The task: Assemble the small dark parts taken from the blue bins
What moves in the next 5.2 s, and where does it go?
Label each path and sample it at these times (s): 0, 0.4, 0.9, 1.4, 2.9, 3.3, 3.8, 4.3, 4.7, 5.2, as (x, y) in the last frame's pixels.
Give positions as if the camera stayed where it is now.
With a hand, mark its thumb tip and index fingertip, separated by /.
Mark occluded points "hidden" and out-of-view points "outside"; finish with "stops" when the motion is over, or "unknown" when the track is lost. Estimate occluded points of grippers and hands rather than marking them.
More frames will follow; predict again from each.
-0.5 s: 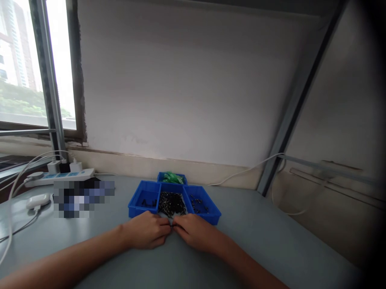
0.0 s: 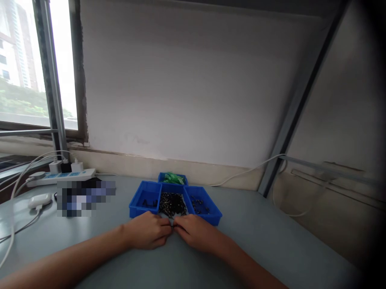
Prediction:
small dark part assembly: (173, 226) (173, 227) (173, 226) (173, 226) (171, 225) (171, 225) (171, 226) (170, 224) (174, 220) (174, 219)
left hand: (166, 237)/(165, 237) (166, 237)/(165, 237) (166, 237)/(165, 238) (166, 237)/(165, 237) (166, 238)/(164, 239) (166, 239)/(164, 239) (166, 238)/(163, 238) (165, 236)/(162, 237) (165, 229)/(167, 229) (167, 230)/(168, 231)

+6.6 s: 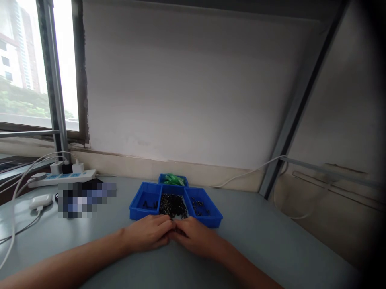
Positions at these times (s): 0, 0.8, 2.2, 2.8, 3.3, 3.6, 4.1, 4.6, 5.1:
left hand: (168, 236)/(171, 233) (170, 234)/(172, 234) (170, 237)/(168, 238) (167, 233)/(164, 234) (166, 230)/(163, 232) (168, 232)/(165, 234) (165, 234)/(162, 235) (152, 198)/(148, 204) (167, 243)/(165, 243)
right hand: (171, 234)/(171, 240) (174, 231)/(177, 238) (178, 235)/(178, 237) (175, 234)/(174, 232) (176, 233)/(178, 236) (175, 233)/(176, 238) (174, 233)/(173, 232) (174, 237)/(167, 226) (174, 234)/(166, 229)

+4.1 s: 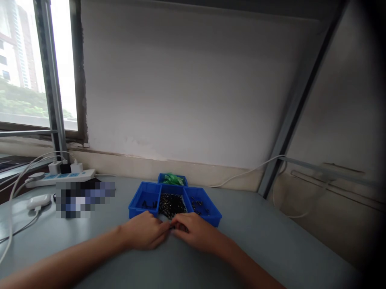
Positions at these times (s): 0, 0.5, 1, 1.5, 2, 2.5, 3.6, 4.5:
left hand: (164, 234)/(161, 235) (151, 198)/(147, 203) (166, 243)/(164, 243) (166, 231)/(163, 229) (165, 236)/(164, 234) (167, 237)/(163, 235) (167, 235)/(163, 236) (168, 234)/(163, 234)
right hand: (173, 232)/(173, 232) (173, 236)/(166, 226) (173, 233)/(165, 228) unknown

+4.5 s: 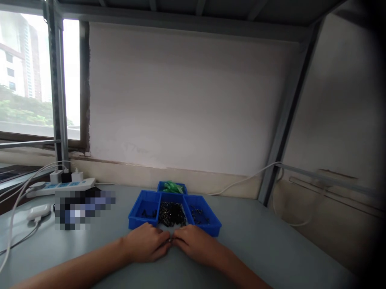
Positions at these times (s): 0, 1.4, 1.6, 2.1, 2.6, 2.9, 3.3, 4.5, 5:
right hand: (174, 240)/(175, 247) (172, 242)/(173, 249) (171, 243)/(172, 249) (172, 241)/(173, 249) (174, 242)/(174, 249) (174, 240)/(174, 248) (175, 243)/(176, 250) (172, 249)/(171, 254) (170, 245)/(172, 252)

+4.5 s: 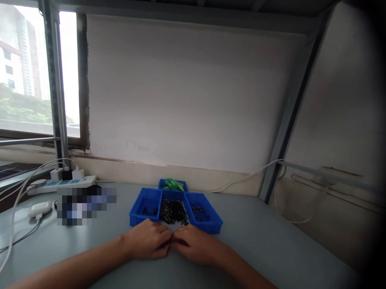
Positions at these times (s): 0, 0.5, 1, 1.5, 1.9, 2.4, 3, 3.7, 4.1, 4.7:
right hand: (174, 245)/(173, 251) (172, 241)/(174, 248) (177, 238)/(179, 244) (175, 241)/(177, 246) stops

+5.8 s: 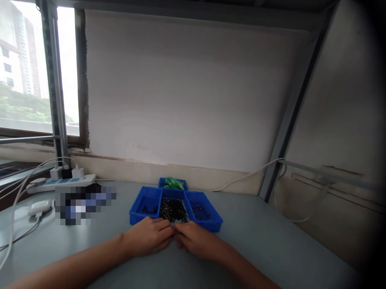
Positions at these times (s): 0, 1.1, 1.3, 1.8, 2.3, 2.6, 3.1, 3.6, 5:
left hand: (171, 239)/(169, 239) (169, 239)/(169, 240) (169, 239)/(167, 240) (170, 239)/(166, 239) (173, 242)/(167, 239) (170, 241)/(165, 240) (171, 240)/(165, 240) (170, 236)/(166, 237) (166, 242)/(161, 244)
right hand: (179, 237)/(176, 246) (175, 238)/(177, 243) (172, 242)/(176, 245) (176, 237)/(177, 243) (177, 239)/(177, 244) (179, 239)/(179, 244) (176, 236)/(178, 243) (177, 235)/(177, 245) (199, 205)/(199, 211)

